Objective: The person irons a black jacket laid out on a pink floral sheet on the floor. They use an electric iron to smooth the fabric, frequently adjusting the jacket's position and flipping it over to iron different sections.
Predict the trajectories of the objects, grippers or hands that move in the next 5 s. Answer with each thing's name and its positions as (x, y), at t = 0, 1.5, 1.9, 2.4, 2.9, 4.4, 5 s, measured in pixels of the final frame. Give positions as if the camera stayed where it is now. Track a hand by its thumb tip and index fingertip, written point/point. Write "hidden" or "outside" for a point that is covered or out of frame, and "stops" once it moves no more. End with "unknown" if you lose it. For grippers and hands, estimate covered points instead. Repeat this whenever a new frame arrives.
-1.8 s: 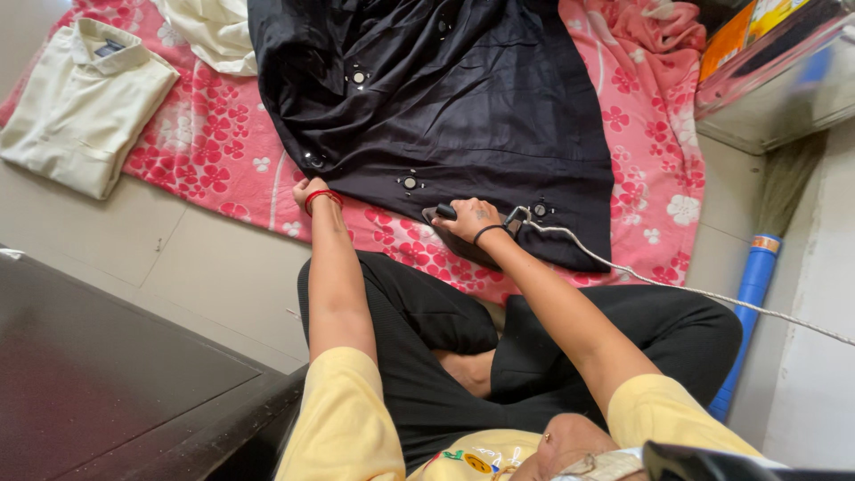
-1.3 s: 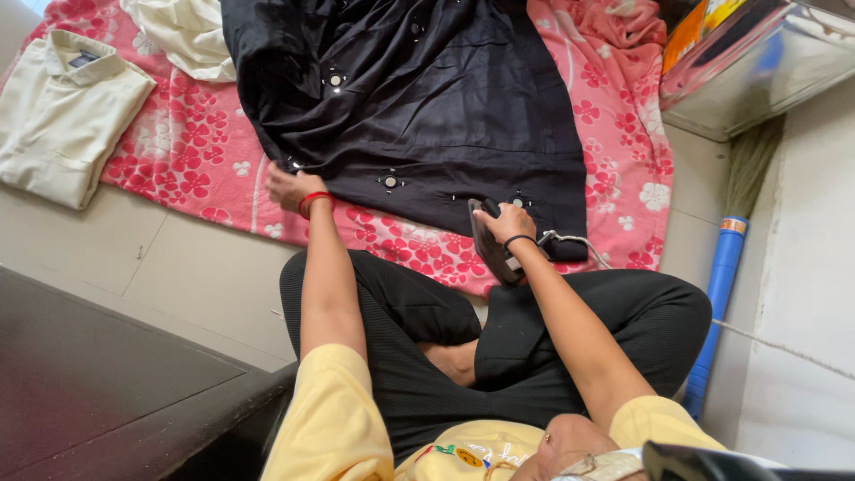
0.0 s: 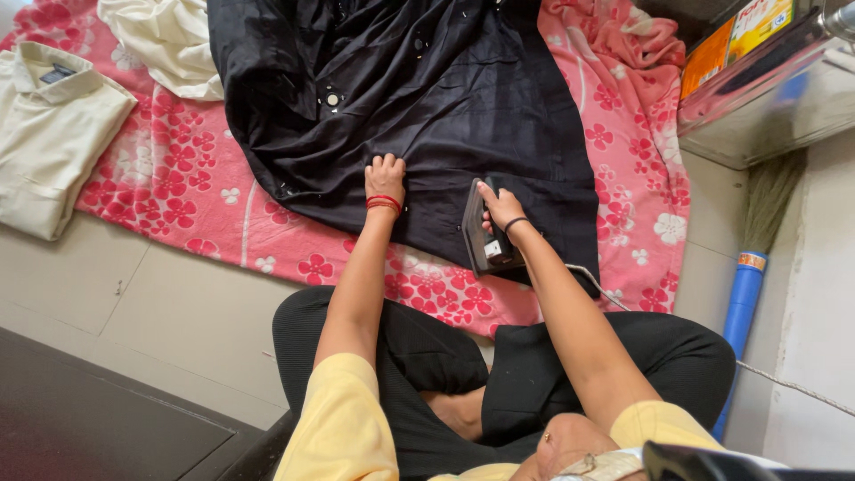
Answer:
black electric iron: (489, 235) (464, 281) (445, 235) (442, 218) (442, 255) (502, 263) (483, 223)
left hand: (399, 171)/(400, 169) (396, 258)/(400, 238) (392, 242)/(394, 230) (374, 211)/(376, 203) (388, 225)/(385, 196) (436, 233)/(434, 204) (432, 250)/(417, 197)
right hand: (480, 183)/(486, 204) (448, 234)/(458, 252) (433, 183)/(441, 205) (430, 166)/(437, 188) (424, 207)/(434, 227) (493, 210)/(502, 229) (464, 174)/(480, 188)

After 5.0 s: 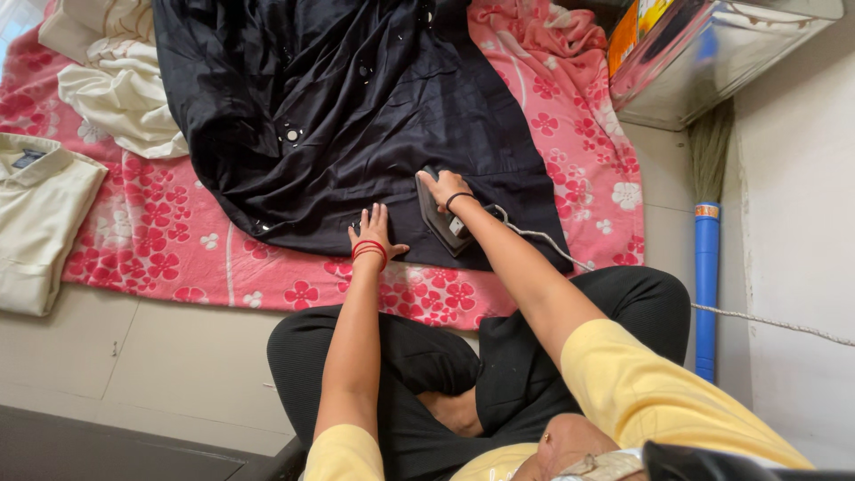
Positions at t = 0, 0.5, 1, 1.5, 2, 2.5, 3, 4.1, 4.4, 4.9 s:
black electric iron: (446, 215) (453, 195) (490, 191) (524, 194) (531, 195) (521, 187) (498, 162) (443, 171) (440, 179) (402, 191)
left hand: (406, 250)/(383, 204) (400, 248)/(374, 202) (399, 248)/(372, 203) (397, 248)/(371, 201) (388, 224)/(368, 194) (378, 200)/(372, 187) (388, 221)/(383, 191) (306, 188)/(302, 182) (225, 217)/(225, 215) (235, 220)/(247, 225)
right hand: (418, 173)/(438, 184) (418, 186)/(440, 179) (459, 186)/(480, 177) (501, 199)/(512, 186) (511, 200)/(523, 187) (502, 194)/(513, 179) (472, 158)/(491, 146) (415, 168)/(434, 157) (418, 187)/(426, 171) (376, 199)/(386, 182)

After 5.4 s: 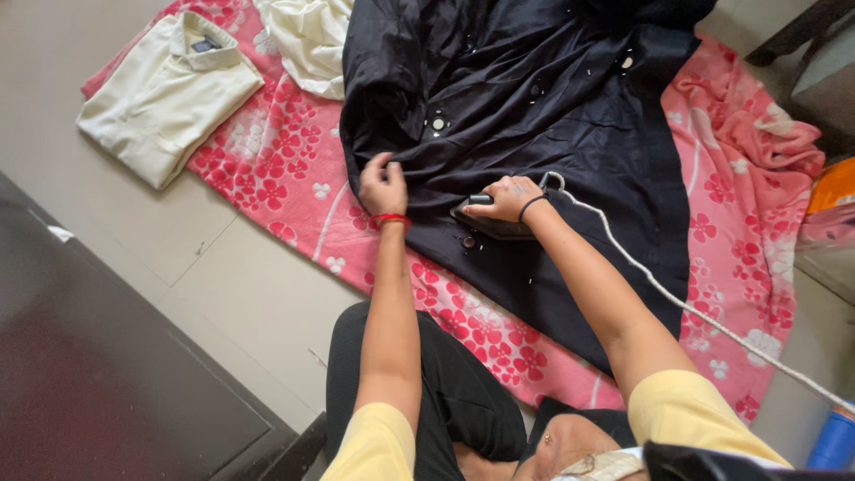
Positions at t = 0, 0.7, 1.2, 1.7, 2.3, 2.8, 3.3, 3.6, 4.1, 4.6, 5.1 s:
black electric iron: (497, 220) (476, 210) (442, 186) (444, 184) (451, 187) (451, 188) (451, 189) (458, 193) (540, 229) (566, 248) (524, 198)
left hand: (394, 164)/(385, 153) (396, 148)/(390, 145) (358, 170)/(335, 171) (348, 173)/(330, 174) (384, 212)/(379, 208) (374, 208)/(369, 205) (372, 182)/(361, 186) (391, 219)/(383, 216) (369, 202)/(363, 202) (387, 179)/(387, 178) (317, 167)/(326, 158)
right hand: (467, 214)/(486, 199) (444, 207)/(463, 190) (407, 179)/(435, 169) (406, 175)/(437, 166) (422, 194)/(440, 177) (425, 194)/(441, 178) (428, 197)/(439, 180) (435, 203)/(446, 184) (511, 220)/(522, 206) (536, 236)/(553, 226) (492, 179)/(519, 178)

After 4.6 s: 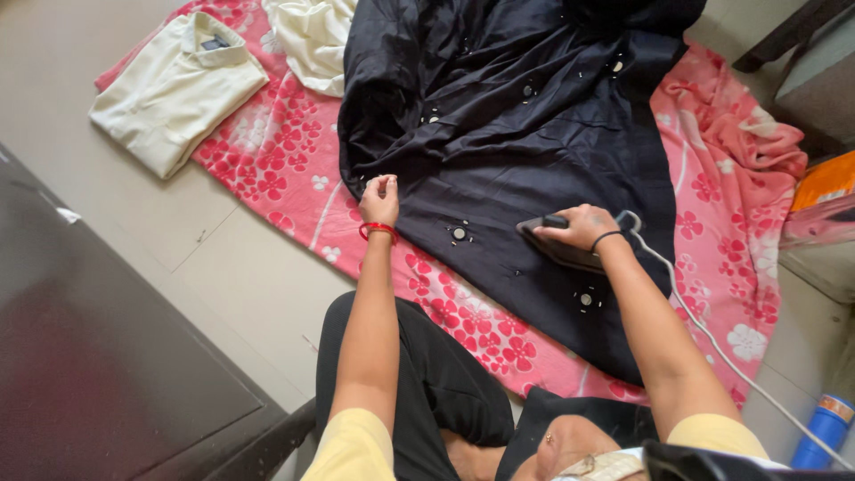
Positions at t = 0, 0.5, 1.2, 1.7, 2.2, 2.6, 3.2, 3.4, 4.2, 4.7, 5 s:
black electric iron: (566, 243) (525, 194) (473, 199) (427, 204) (499, 198) (601, 236) (691, 331) (740, 299) (761, 316) stops
left hand: (393, 177)/(393, 176) (326, 165)/(333, 157) (350, 156)/(353, 151) (355, 158)/(357, 155) (363, 161)/(363, 162) (397, 190)/(394, 188) (469, 258)/(465, 245) (498, 305)/(506, 271) (505, 313)/(529, 297) (498, 293)/(516, 273) (495, 289)/(505, 281)
right hand: (537, 232)/(553, 222) (494, 177)/(521, 176) (448, 206)/(464, 189) (403, 218)/(416, 198) (464, 186)/(494, 183) (577, 202)/(607, 213) (693, 287)/(710, 305) (753, 273)/(752, 287) (751, 309)/(779, 333) (634, 295)/(684, 300) (666, 309)/(715, 283)

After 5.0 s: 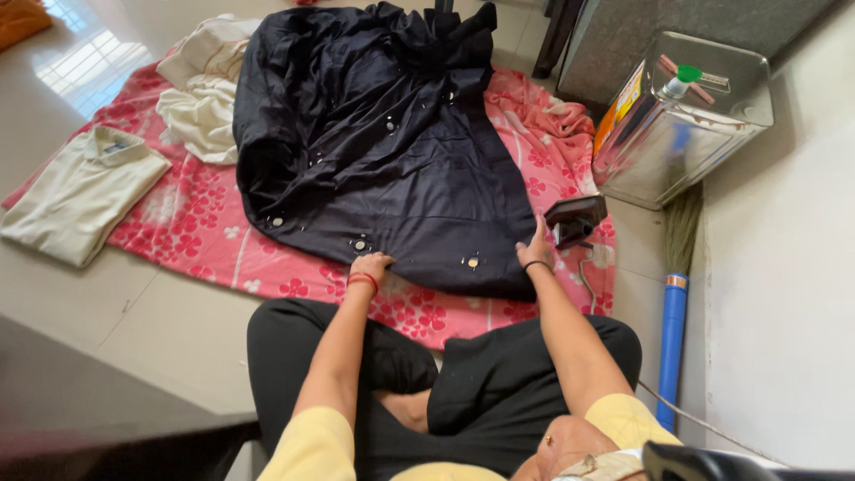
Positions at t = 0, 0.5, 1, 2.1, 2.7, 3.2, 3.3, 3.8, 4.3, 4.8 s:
black jacket: (381, 154) (397, 190) (391, 181) (386, 203) (398, 202) (390, 194) (385, 192) (389, 199) (380, 205) (380, 205)
left hand: (387, 267)/(395, 260) (383, 303)/(381, 301) (295, 222)/(300, 217) (189, 213)/(184, 209) (266, 188)/(251, 176) (293, 164)/(291, 166) (322, 165)/(327, 159) (313, 155)/(317, 139) (315, 182)/(301, 161) (303, 263)/(282, 240)
right hand: (515, 245)/(539, 215) (526, 309)/(523, 301) (461, 285)/(464, 279) (385, 340)/(383, 336) (382, 336)/(370, 305) (380, 336)/(366, 308) (378, 338)/(366, 309) (378, 338)/(364, 312) (371, 339)/(359, 311) (508, 245)/(520, 251)

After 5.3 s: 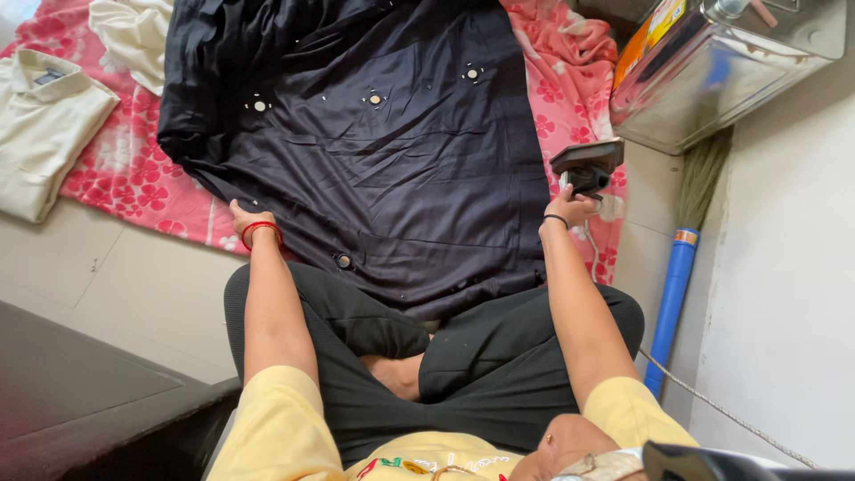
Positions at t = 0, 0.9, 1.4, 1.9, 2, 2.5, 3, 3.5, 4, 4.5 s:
black electric iron: (586, 167) (481, 219) (494, 184) (503, 174) (506, 182) (515, 172) (520, 137) (519, 190) (527, 140) (542, 141)
left hand: (267, 212)/(233, 198) (318, 196)/(307, 174) (325, 182)/(286, 165) (335, 180)/(305, 154) (365, 186)/(354, 159) (418, 228)/(430, 208) (388, 171)/(381, 148) (354, 154)/(338, 135) (355, 155)/(335, 135) (351, 153)/(322, 137)
right hand: (571, 181)/(586, 196) (462, 216)/(473, 200) (477, 150)/(503, 160) (489, 139)/(512, 154) (487, 151)/(511, 163) (511, 125)/(529, 147) (510, 92)/(527, 119) (515, 144)/(520, 174) (529, 90)/(531, 119) (537, 95)/(546, 123)

